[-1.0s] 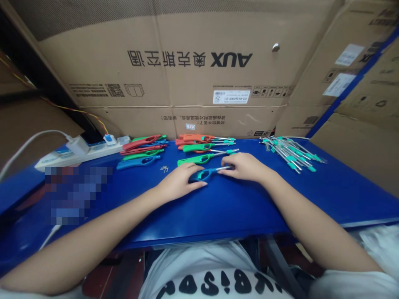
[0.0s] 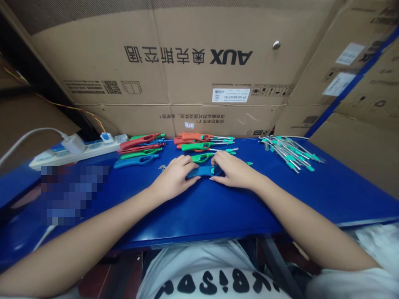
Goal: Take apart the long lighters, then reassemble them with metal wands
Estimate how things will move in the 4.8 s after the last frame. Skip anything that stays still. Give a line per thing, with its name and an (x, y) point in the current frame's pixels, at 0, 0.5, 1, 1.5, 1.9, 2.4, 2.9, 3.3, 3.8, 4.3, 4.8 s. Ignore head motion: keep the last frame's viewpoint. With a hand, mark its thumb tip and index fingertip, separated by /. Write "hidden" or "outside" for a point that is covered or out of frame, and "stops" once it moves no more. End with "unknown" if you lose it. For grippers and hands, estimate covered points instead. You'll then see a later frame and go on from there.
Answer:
blue long lighter casing: (203, 172) (203, 171) (205, 176) (207, 175) (201, 161) (187, 158) (198, 171) (201, 172) (188, 159) (178, 147) (194, 157)
metal wand with teal tip: hidden hidden hidden hidden (218, 166) (217, 167) (219, 158) (218, 154) (219, 154) (225, 149) (214, 167)
left hand: (200, 177)/(199, 170) (200, 177)/(200, 169) (201, 181)/(202, 174) (204, 180)/(207, 173) (202, 171)/(200, 164) (192, 170)/(190, 162) (200, 174)/(199, 171) (206, 177)/(203, 174) (192, 165)/(190, 164) (188, 154)/(184, 157) (206, 166)/(205, 165)
right hand: (212, 178)/(213, 168) (213, 178)/(212, 167) (215, 183)/(215, 174) (213, 183)/(214, 172) (213, 167)/(220, 170) (214, 167)/(219, 171) (218, 159)/(222, 164) (217, 155)/(220, 160) (216, 155)/(222, 159) (224, 149)/(227, 155) (215, 163)/(216, 167)

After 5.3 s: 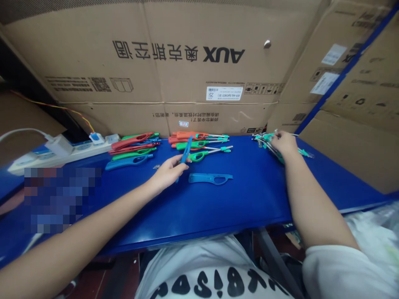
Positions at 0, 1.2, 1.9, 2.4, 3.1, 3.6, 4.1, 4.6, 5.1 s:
blue long lighter casing: (186, 152) (204, 178) (203, 178) (197, 174) (134, 143) stops
green long lighter casing: (196, 156) (196, 156) (196, 156) (195, 157) (189, 160) (194, 160) (196, 171) (195, 166) (197, 166)
metal wand with teal tip: (218, 150) (218, 150) (218, 150) (214, 151) (217, 158) (217, 159) (219, 169) (216, 171) (216, 167)
left hand: (190, 165)/(193, 160) (201, 186)/(205, 171) (196, 185)/(202, 171) (185, 178)/(189, 171) (127, 148)/(126, 143) (189, 171)/(191, 157) (199, 179)/(200, 167) (201, 175)/(197, 166) (201, 176)/(197, 166)
right hand: (271, 139)/(270, 138) (221, 178)/(223, 177) (219, 176)/(219, 176) (218, 161)/(215, 157) (224, 160)/(222, 159) (216, 161)/(214, 161) (213, 173)/(221, 172) (212, 175)/(219, 174) (210, 167)/(215, 169)

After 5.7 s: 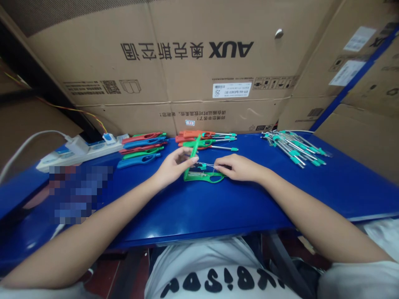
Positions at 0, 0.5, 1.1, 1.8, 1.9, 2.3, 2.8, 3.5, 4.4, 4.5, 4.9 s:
green long lighter casing: (193, 153) (175, 150) (193, 163) (177, 145) (181, 158) (188, 168) (200, 168) (199, 162) (194, 173) (188, 171) (153, 147)
metal wand with teal tip: (217, 166) (219, 165) (222, 160) (230, 143) (225, 145) (214, 163) (222, 165) (282, 136) hidden hidden hidden
green long lighter casing: (199, 144) (199, 144) (199, 144) (199, 144) (199, 144) (199, 144) (199, 144) (199, 144) (203, 147) (209, 150) (213, 152)
metal wand with teal tip: (224, 148) (224, 148) (224, 148) (224, 148) (224, 148) (224, 148) (224, 148) (224, 148) (232, 152) (236, 155) (236, 150)
left hand: (200, 160)/(197, 155) (183, 145)/(183, 145) (200, 170)/(196, 169) (192, 152)/(189, 154) (198, 154)/(196, 158) (208, 166)/(206, 164) (206, 183)/(206, 155) (196, 174)/(205, 149) (186, 180)/(196, 167) (179, 177)/(190, 166) (151, 153)/(151, 146)
right hand: (215, 169)/(218, 174) (219, 168)/(224, 173) (221, 162)/(227, 167) (233, 144)/(241, 152) (225, 149)/(232, 157) (207, 166)/(204, 159) (207, 168)/(210, 165) (276, 136)/(278, 135) (246, 158)/(240, 155) (250, 158)/(245, 156) (236, 156)/(232, 155)

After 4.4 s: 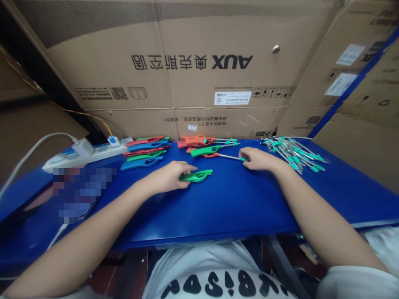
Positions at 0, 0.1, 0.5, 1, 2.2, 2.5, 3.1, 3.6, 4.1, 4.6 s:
green long lighter casing: (196, 176) (190, 175) (157, 150) (148, 158) (140, 159) stops
red-orange long lighter casing: (209, 154) (209, 154) (209, 154) (209, 159) (207, 176) (205, 174) (203, 178) (204, 179) (206, 178) (205, 173)
green long lighter casing: (205, 151) (210, 155) (214, 156) stops
metal wand with teal tip: (233, 157) (237, 159) (237, 154) (237, 146) stops
left hand: (187, 183)/(198, 171) (181, 180)/(192, 170) (155, 156)/(154, 149) (142, 165)/(143, 156) (207, 183)/(208, 175) (208, 182)/(206, 174) (210, 184)/(208, 177) (211, 186)/(210, 178) (212, 185)/(210, 175) (211, 181)/(208, 171)
right hand: (246, 163)/(241, 160) (250, 163)/(246, 161) (236, 161)/(233, 159) (228, 158)/(226, 158) (222, 173)/(224, 173) (221, 171)/(224, 171) (217, 177)/(218, 176) (218, 179)/(218, 178) (220, 178)/(221, 177) (216, 175)/(220, 170)

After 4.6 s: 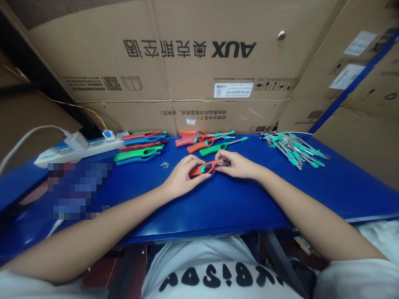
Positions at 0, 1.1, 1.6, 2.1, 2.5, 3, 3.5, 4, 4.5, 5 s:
red-orange long lighter casing: (203, 169) (181, 144) (193, 163) (180, 156) (189, 171) (195, 164) (190, 160) (199, 166) (201, 171) (192, 171)
metal wand with teal tip: (224, 164) (222, 159) (223, 157) (236, 149) (215, 162) (213, 169) (265, 144) hidden hidden hidden
left hand: (210, 176)/(207, 167) (190, 147)/(187, 149) (202, 169)/(194, 168) (190, 165)/(176, 163) (212, 165)/(207, 171) (201, 172)/(199, 163) (197, 172)/(194, 159) (199, 172)/(201, 162) (199, 177)/(201, 165) (183, 177)/(186, 171)
right hand: (215, 170)/(218, 166) (218, 161)/(223, 167) (222, 157)/(228, 163) (236, 149)/(246, 155) (208, 172)/(215, 167) (208, 179)/(211, 173) (259, 149)/(262, 148) (255, 147)/(258, 144) (219, 159)/(215, 148) (225, 155)/(223, 144)

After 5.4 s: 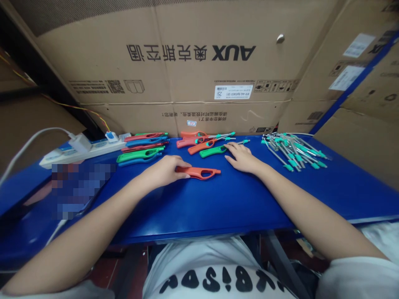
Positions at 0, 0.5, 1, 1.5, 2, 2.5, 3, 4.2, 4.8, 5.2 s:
red-orange long lighter casing: (198, 173) (196, 176) (150, 137) (150, 135) (144, 137) stops
green long lighter casing: (213, 151) (213, 153) (214, 167) (208, 162) (206, 170) (204, 169) (203, 164) (199, 168) (195, 160) (192, 158)
metal wand with teal tip: (240, 143) (244, 149) (245, 157) hidden hidden hidden (223, 162) (222, 160) (226, 153) (228, 150)
left hand: (190, 177)/(193, 170) (180, 180)/(187, 174) (141, 146)/(139, 143) (156, 136)/(160, 128) (209, 179)/(208, 167) (210, 176)/(208, 167) (210, 173)/(207, 163) (204, 174)/(204, 171) (204, 166)/(197, 167) (199, 162)/(191, 164)
right hand: (226, 156)/(223, 145) (227, 157)/(224, 147) (232, 162)/(226, 161) (229, 165)/(224, 163) (218, 171)/(214, 170) (216, 169)/(215, 171) (216, 166)/(217, 167) (219, 162)/(224, 166) (226, 155)/(230, 160) (227, 151)/(233, 157)

